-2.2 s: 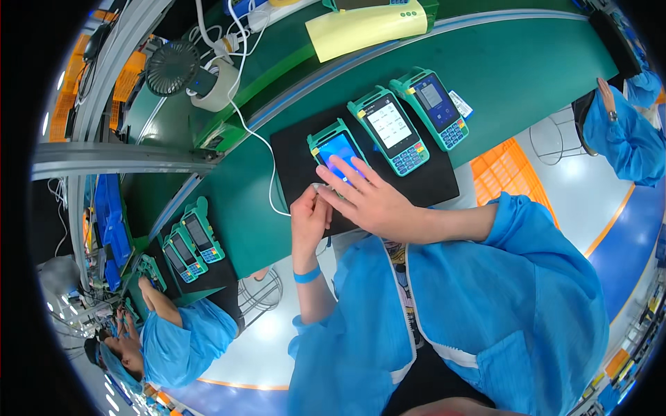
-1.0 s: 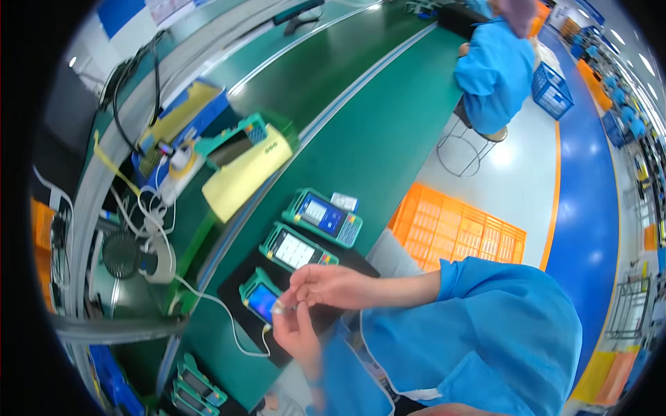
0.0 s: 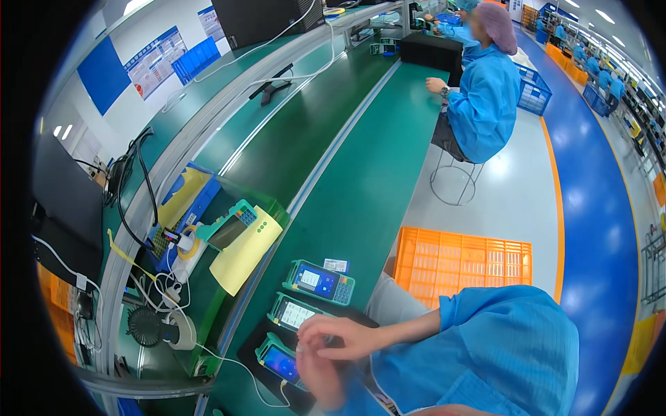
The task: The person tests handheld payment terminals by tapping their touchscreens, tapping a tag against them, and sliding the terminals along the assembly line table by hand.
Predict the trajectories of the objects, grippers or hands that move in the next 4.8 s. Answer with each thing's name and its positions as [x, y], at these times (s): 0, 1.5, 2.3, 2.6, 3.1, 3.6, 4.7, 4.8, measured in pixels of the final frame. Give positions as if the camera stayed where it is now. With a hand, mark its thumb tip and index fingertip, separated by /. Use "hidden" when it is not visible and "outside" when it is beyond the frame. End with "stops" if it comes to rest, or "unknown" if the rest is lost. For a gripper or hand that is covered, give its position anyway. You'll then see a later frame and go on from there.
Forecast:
green payment terminal: [281, 361] [281, 361] [281, 361] [281, 361] [291, 355] [288, 354] [269, 378] [269, 378]
white charging cable: [229, 360] [229, 360] [229, 360] [229, 360] [233, 365] [232, 367] [243, 334] [231, 354]
black mat: [297, 348] [297, 348] [297, 348] [297, 348] [297, 348] [297, 348] [297, 348] [290, 369]
left hand: [302, 345]/[307, 332] [289, 345]/[296, 321] [306, 370]/[274, 351] [286, 380]/[271, 377] [296, 361]/[292, 367] [298, 356]/[294, 365] outside outside
right hand: [321, 354]/[304, 344] [322, 332]/[313, 326] [315, 355]/[308, 353] [284, 354]/[281, 352] [260, 336]/[260, 332] [268, 325]/[264, 327] [309, 383]/[283, 377] [301, 390]/[281, 386]

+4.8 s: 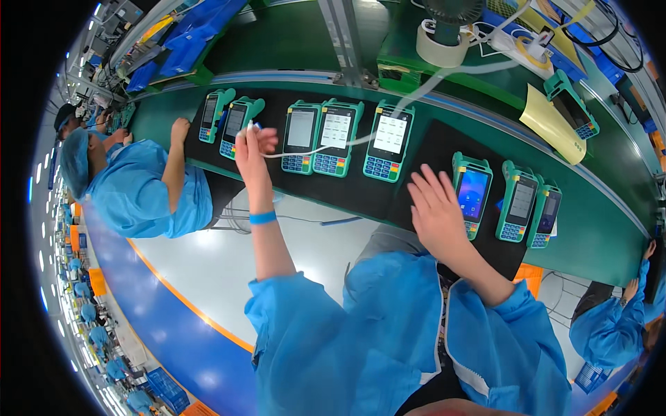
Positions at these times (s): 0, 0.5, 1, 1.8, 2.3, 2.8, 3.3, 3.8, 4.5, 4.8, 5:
green payment terminal: [470, 196] [500, 204] [594, 231] [642, 256] stops
green payment terminal: [517, 204] [539, 209] [609, 235] [621, 239] [621, 239] [621, 239] hidden hidden hidden hidden hidden
green payment terminal: [544, 215] [561, 217] [617, 241] [626, 238] [626, 238] [626, 238] hidden hidden hidden hidden hidden
green payment terminal: [388, 142] [388, 142] [366, 141] [503, 196] [520, 207] [513, 211] [514, 210] [519, 212] [524, 213] [530, 211] [531, 211]
green payment terminal: [336, 138] [336, 138] [315, 140] [491, 189] stops
green payment terminal: [300, 137] [300, 137] [283, 141] [478, 193] stops
white charging cable: [401, 106] [372, 86] [355, 69] [472, 139] [410, 97] [427, 110] [427, 110] [427, 110] [429, 113] [402, 120] [401, 121]
black mat: [463, 203] [490, 207] [586, 230] [640, 253] stops
black mat: [335, 156] [327, 158] [309, 156] [431, 204] [477, 209] stops
left hand: [249, 130]/[260, 127] [278, 101]/[276, 99] [276, 101]/[273, 94] [379, 130]/[385, 137] [478, 190]/[478, 182] [506, 214]/[497, 221] [500, 216]/[489, 217] [501, 219]/[488, 219] [508, 220]/[496, 220] [526, 225]/[515, 222] [529, 225]/[519, 222]
right hand: [413, 210]/[413, 185] [432, 203]/[439, 187] [554, 225]/[557, 216] [472, 242]/[516, 200] [501, 231]/[535, 210] [493, 236]/[529, 214] [486, 243]/[525, 212] [560, 149]/[566, 144] [561, 144]/[564, 143] [540, 174]/[539, 171] [533, 182]/[532, 178]

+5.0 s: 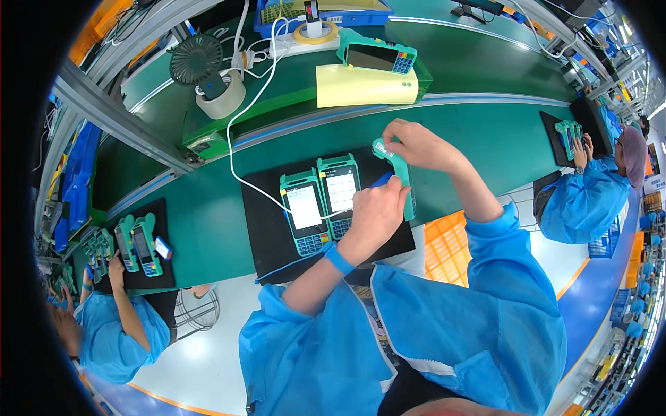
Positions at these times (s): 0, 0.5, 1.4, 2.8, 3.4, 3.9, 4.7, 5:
green payment terminal: [340, 189] [340, 189] [340, 196] [351, 196] [353, 195] [354, 196] [367, 189] [359, 193]
white charging cable: [235, 175] [245, 164] [256, 150] [251, 148] [252, 145] [252, 147] [260, 151] [263, 149]
left hand: [406, 190]/[394, 194] [389, 201]/[375, 207] [313, 224]/[312, 228] [340, 216]/[333, 224] [342, 216]/[331, 223] [342, 214]/[331, 222] [374, 195]/[362, 200] [358, 203]/[346, 209]
right hand: [388, 147]/[386, 143] [392, 159]/[402, 135] [340, 243]/[350, 185] [371, 207]/[373, 165] [402, 89]/[405, 83] [403, 85]/[405, 80] [350, 153]/[353, 150] [357, 164]/[359, 141]

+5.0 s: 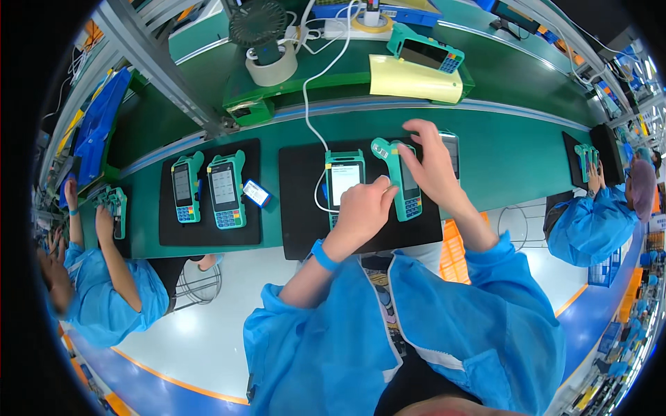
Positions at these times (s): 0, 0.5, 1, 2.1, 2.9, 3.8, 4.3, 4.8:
green payment terminal: [402, 179] [403, 175] [465, 169] stops
green payment terminal: [344, 184] [344, 184] [344, 184] [405, 185] [404, 179] [418, 171] [416, 173] [411, 172]
white charging cable: [309, 123] [311, 131] [278, 139] [309, 132] [304, 126] [313, 126] [311, 128] [325, 121]
left hand: [396, 189]/[383, 194] [368, 191]/[368, 195] [283, 213]/[280, 210] [383, 198]/[382, 205] [385, 198]/[381, 206] [425, 181]/[412, 185] [418, 184]/[407, 186] [396, 194]/[390, 199]
right hand: [401, 151]/[406, 130] [396, 204]/[410, 162] [342, 235]/[355, 183] [391, 226]/[412, 174] [454, 97]/[456, 86] [413, 133]/[412, 129] [406, 142]/[412, 126] [406, 201]/[416, 158]

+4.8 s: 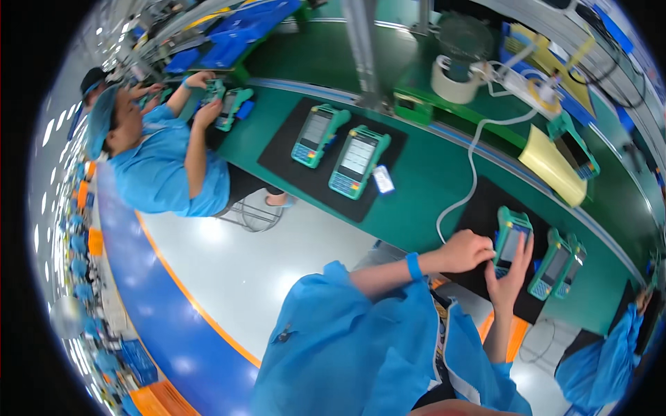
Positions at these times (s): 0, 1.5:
green payment terminal: [510, 241] [591, 272]
black mat: [499, 250] [577, 272]
black mat: [333, 159] [436, 215]
left hand: [491, 252]/[483, 253] [373, 174]/[379, 179]
right hand: [492, 263]/[523, 234] [536, 263]/[552, 249]

